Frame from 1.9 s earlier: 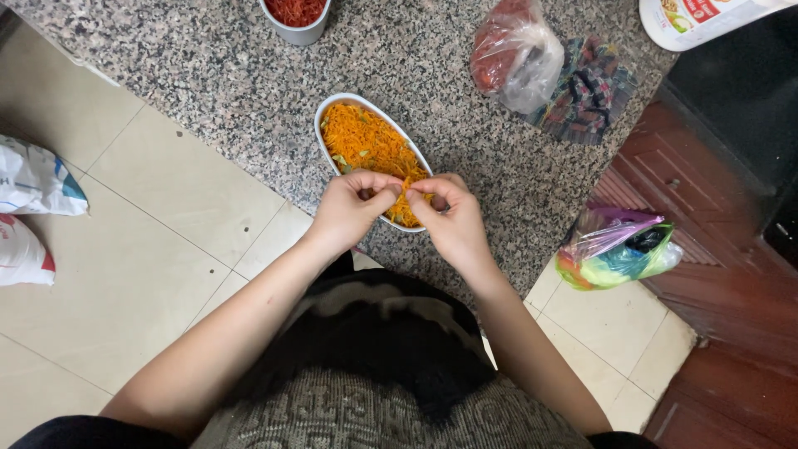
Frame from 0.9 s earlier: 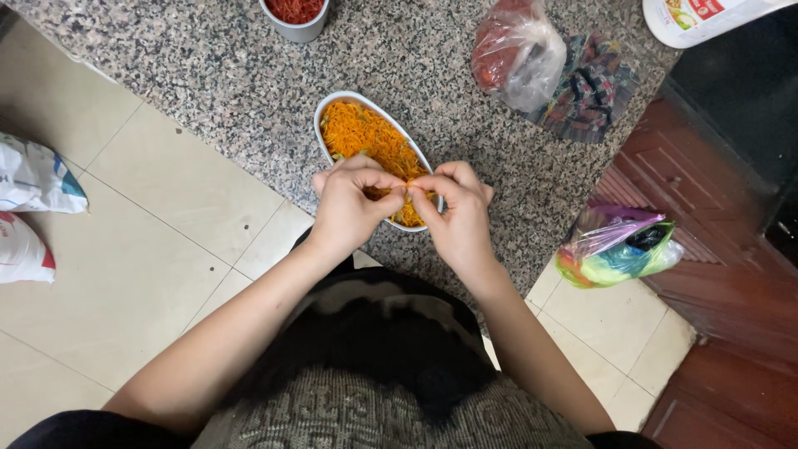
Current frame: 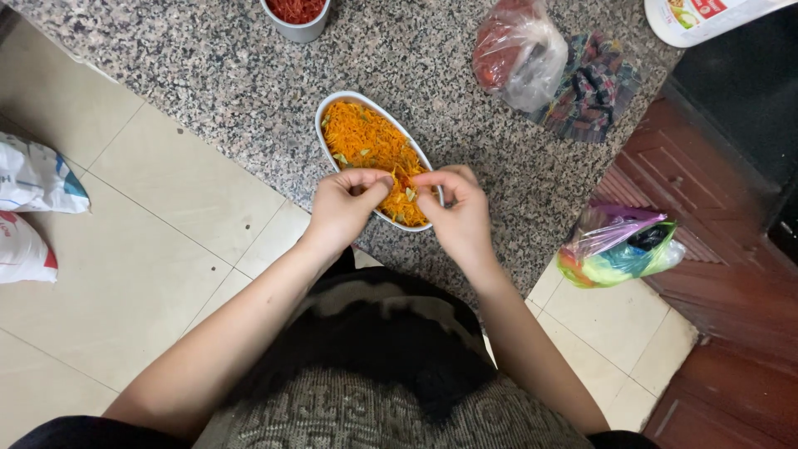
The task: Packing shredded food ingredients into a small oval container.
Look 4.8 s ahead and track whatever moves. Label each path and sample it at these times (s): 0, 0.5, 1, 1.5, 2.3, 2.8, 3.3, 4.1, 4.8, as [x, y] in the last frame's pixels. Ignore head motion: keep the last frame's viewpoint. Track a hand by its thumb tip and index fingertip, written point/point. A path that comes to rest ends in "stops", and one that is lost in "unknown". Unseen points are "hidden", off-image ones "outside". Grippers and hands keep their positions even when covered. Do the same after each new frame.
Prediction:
clump of orange shredded food: [399, 178] [401, 193] [378, 164] [378, 164] [378, 164] [378, 164] [407, 161] [410, 171] [404, 191]
left hand: [386, 182]/[390, 180] [382, 196]/[385, 191] [360, 160]/[351, 125] [369, 174]/[376, 151] [355, 169]/[351, 162] [353, 163]/[347, 159] [396, 172]/[395, 163] [396, 180]/[395, 173] [399, 201]/[394, 195]
right hand: [419, 193]/[417, 181] [414, 200]/[421, 191] [425, 200]/[425, 187] [423, 201]/[423, 189] [390, 179]/[395, 168] [398, 183]/[405, 175] [412, 172]/[412, 165] [433, 178]/[430, 174] [410, 196]/[413, 188]

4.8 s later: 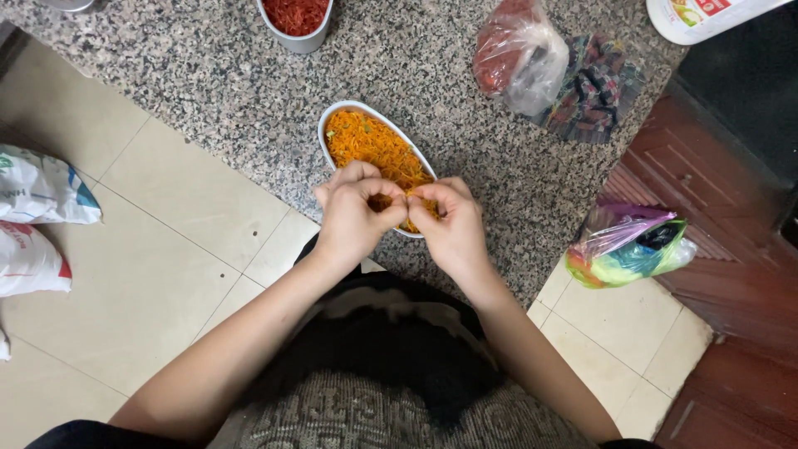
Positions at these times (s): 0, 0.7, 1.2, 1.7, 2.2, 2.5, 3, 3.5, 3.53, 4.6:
clump of orange shredded food: [407, 197] [387, 170] [387, 163] [407, 172] [416, 180] [414, 183] [422, 183] [413, 181] [413, 182] [413, 194]
left hand: [402, 206]/[397, 201] [370, 170]/[365, 158] [387, 169]/[381, 164] [397, 178]/[392, 169] [408, 193]/[403, 185] [406, 197]/[399, 186] [408, 195]/[405, 184] [405, 195]/[399, 184] [405, 197]/[400, 185] [403, 205]/[396, 192]
right hand: [413, 202]/[416, 193] [431, 201]/[427, 198] [419, 199]/[423, 194] [422, 189]/[418, 183] [422, 191]/[423, 185] [418, 196]/[425, 187] [441, 180]/[434, 176] [417, 193]/[420, 186] stops

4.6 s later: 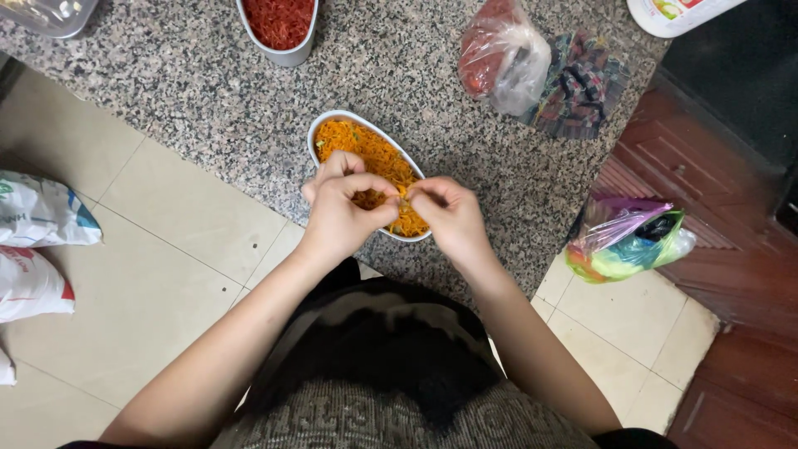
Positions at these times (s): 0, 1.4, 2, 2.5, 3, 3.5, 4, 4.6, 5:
clump of orange shredded food: [404, 196] [388, 195] [381, 181] [375, 183] [396, 183] [401, 182] [395, 183] [389, 195] [385, 203]
left hand: [394, 208]/[387, 195] [368, 199]/[366, 194] [355, 174]/[360, 170] [370, 191]/[365, 182] [392, 196]/[385, 187] [391, 193]/[387, 185] [392, 196]/[384, 190] [385, 209]/[378, 202] [382, 213]/[378, 206]
right hand: [414, 197]/[410, 192] [423, 202]/[420, 200] [422, 209]/[423, 201] [416, 205]/[418, 197] [406, 186]/[399, 183] [411, 184]/[402, 181] [403, 190]/[399, 186] [395, 203]/[395, 199] [396, 210]/[396, 203]

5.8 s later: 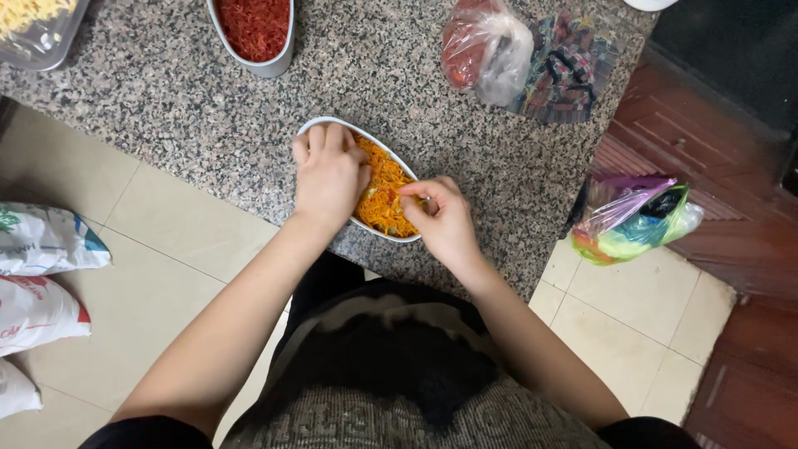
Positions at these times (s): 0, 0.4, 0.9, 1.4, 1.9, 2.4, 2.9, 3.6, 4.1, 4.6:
left hand: [365, 169]/[359, 162] [366, 173]/[366, 168] [372, 186]/[361, 173] [383, 195]/[377, 182] [377, 189]/[372, 179] [376, 193]/[370, 185] [373, 206]/[371, 199] [334, 175]/[327, 178] [345, 190]/[340, 185] [365, 189]/[367, 187]
right hand: [405, 202]/[403, 192] [406, 201]/[405, 194] [393, 183]/[383, 180] [395, 179]/[388, 175] [392, 183]/[386, 181] [386, 189]/[387, 184] [386, 201]/[387, 199] [388, 200]/[387, 190] [386, 173]/[389, 165] [380, 189]/[379, 184]

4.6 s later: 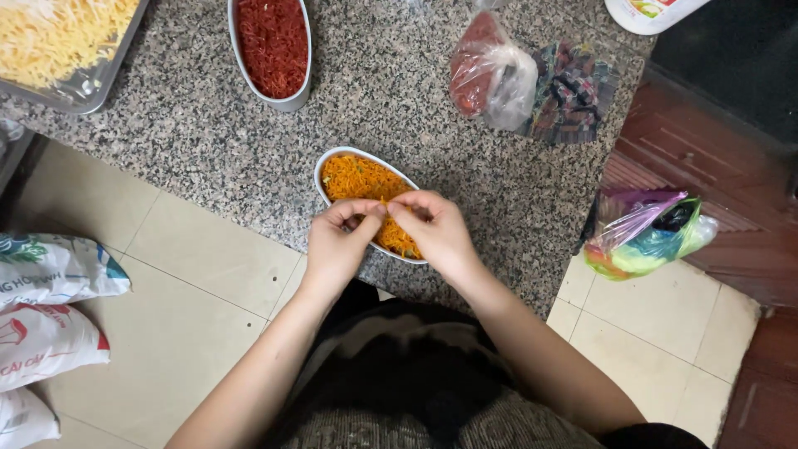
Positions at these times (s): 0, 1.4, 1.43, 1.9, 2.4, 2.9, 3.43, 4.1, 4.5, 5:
clump of orange shredded food: [384, 205] [384, 225] [386, 225] [385, 217] [382, 211] [382, 211] [382, 211] [382, 211] [366, 201] [376, 208]
left hand: [380, 212]/[382, 210] [383, 235]/[376, 227] [383, 235]/[377, 227] [366, 216]/[363, 216] [364, 192]/[360, 187] [372, 203]/[368, 197] [364, 220]/[359, 203] [356, 231]/[341, 209] [352, 211]/[354, 196] [349, 213]/[341, 211]
right hand: [394, 211]/[393, 206] [391, 230]/[395, 220] [393, 229]/[394, 222] [405, 217]/[412, 215] [411, 223]/[411, 213] [419, 224]/[419, 212] [409, 219]/[409, 207] [375, 231]/[389, 189] [388, 205]/[384, 187] [413, 220]/[412, 207]

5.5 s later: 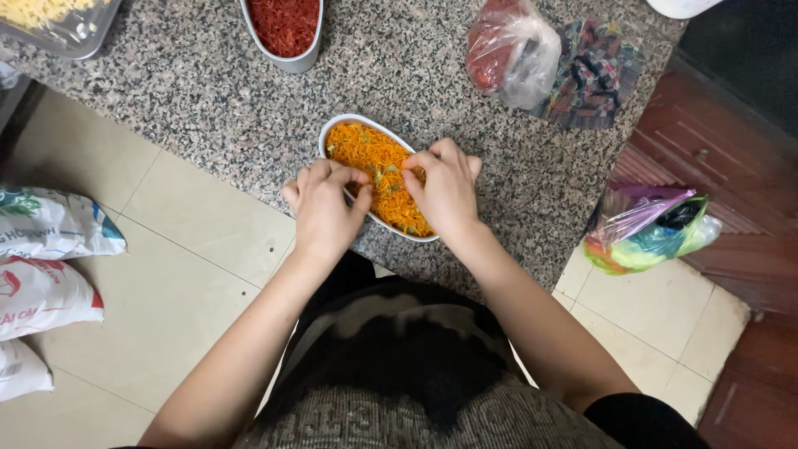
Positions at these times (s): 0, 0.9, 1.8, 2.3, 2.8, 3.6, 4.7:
clump of orange shredded food: [387, 180] [402, 176] [409, 179] [414, 182] [413, 182] [416, 149] [384, 178]
left hand: [367, 193]/[364, 184] [394, 183]/[400, 172] [405, 193]/[397, 183] [404, 197]/[398, 184] [404, 192]/[398, 184] [410, 163]/[404, 156] [346, 174]/[343, 169]
right hand: [406, 178]/[409, 168] [428, 196]/[431, 189] [417, 183]/[409, 181] [420, 182]/[414, 179] [420, 184]/[417, 179] [422, 159]/[423, 150] [422, 191]/[413, 174]

